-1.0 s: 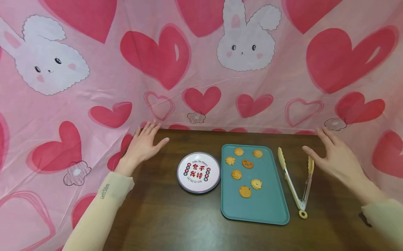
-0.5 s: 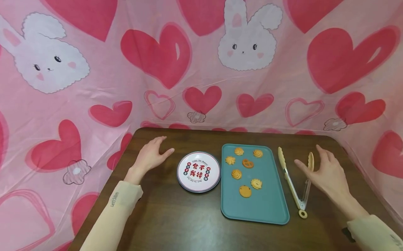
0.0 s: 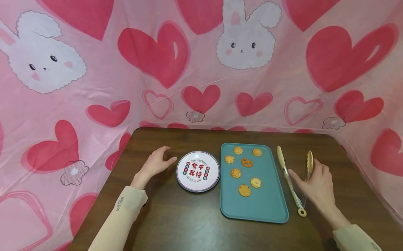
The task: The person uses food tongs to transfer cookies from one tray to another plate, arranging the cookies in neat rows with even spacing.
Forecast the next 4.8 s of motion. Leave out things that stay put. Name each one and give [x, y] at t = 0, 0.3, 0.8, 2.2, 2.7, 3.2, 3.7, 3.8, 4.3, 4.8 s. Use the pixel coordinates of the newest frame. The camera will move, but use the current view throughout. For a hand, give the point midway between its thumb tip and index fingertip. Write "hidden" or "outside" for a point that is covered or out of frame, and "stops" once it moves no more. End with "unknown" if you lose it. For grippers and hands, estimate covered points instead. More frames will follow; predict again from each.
metal tongs with yellow tips: [295, 181] [295, 181] [295, 180] [297, 177] [299, 166] [299, 157] [291, 151] [289, 151] [277, 156] [274, 159]
left hand: [172, 155] [174, 159] [177, 165] [178, 168] stops
right hand: [306, 167] [305, 171] [304, 174] [304, 175] [307, 169] [305, 163] [297, 162] [294, 161] [284, 160] [280, 162]

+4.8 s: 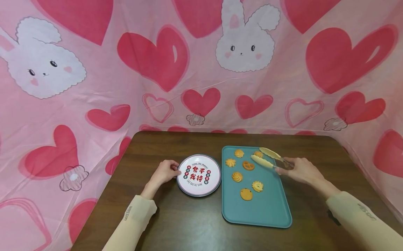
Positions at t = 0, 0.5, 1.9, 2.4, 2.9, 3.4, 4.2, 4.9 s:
metal tongs with yellow tips: [276, 162] [275, 162] [273, 158] [250, 154] [224, 155] [212, 159] [205, 164] [204, 165]
round swirled butter cookie: [258, 154] [258, 154] [257, 151] [234, 147] [210, 151] [198, 157] [192, 163] [192, 164]
right hand: [282, 165] [280, 164] [277, 161] [255, 157] [229, 159] [217, 163] [209, 167] [209, 168]

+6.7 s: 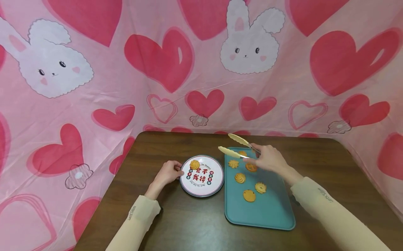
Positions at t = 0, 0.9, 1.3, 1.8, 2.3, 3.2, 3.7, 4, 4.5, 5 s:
metal tongs with yellow tips: [242, 149] [259, 156] [258, 159] [257, 159] [257, 160] [258, 158] [252, 155] [247, 154] [237, 156] [228, 160]
small ridged golden cookie: [242, 153] [242, 153] [242, 153] [242, 153] [242, 153] [243, 152] [238, 149] [232, 148] [222, 151] [214, 156]
right hand: [248, 153] [265, 160] [263, 162] [263, 162] [263, 163] [264, 162] [258, 159] [252, 158] [242, 160] [234, 164]

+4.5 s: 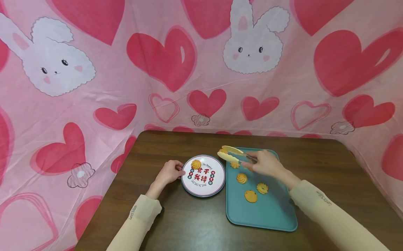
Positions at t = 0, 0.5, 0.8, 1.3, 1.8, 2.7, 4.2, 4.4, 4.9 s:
metal tongs with yellow tips: [239, 156] [230, 160] [226, 162] [224, 165] [223, 165] [222, 167] [252, 157] [253, 161] [252, 165]
small ridged golden cookie: [224, 151] [215, 156] [211, 159] [210, 161] stops
right hand: [244, 160] [236, 164] [232, 166] [229, 168] [229, 168] [228, 171] [260, 162] [260, 165] [259, 168]

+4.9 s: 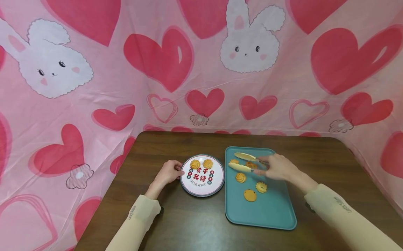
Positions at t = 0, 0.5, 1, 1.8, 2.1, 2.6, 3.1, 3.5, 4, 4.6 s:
metal tongs with yellow tips: [251, 164] [250, 165] [251, 165] [251, 161] [248, 159] [236, 158] [222, 161] [212, 167] [208, 174] [206, 176]
flower-shaped golden cookie: [234, 162] [234, 162] [234, 162] [234, 158] [230, 156] [219, 155] [205, 158] [196, 165] [190, 172] [189, 175]
right hand: [258, 167] [256, 168] [257, 168] [256, 164] [253, 163] [242, 162] [228, 165] [217, 170] [211, 176] [209, 178]

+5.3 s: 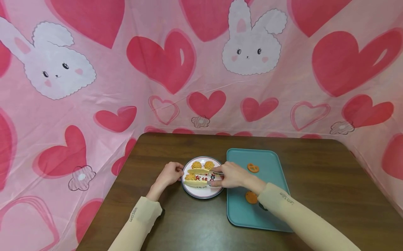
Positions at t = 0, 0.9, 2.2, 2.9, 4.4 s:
metal tongs with yellow tips: [207, 178] [217, 167] [261, 163] [271, 169] [272, 172]
right hand: [209, 180] [222, 170] [266, 166] [280, 172] [279, 175]

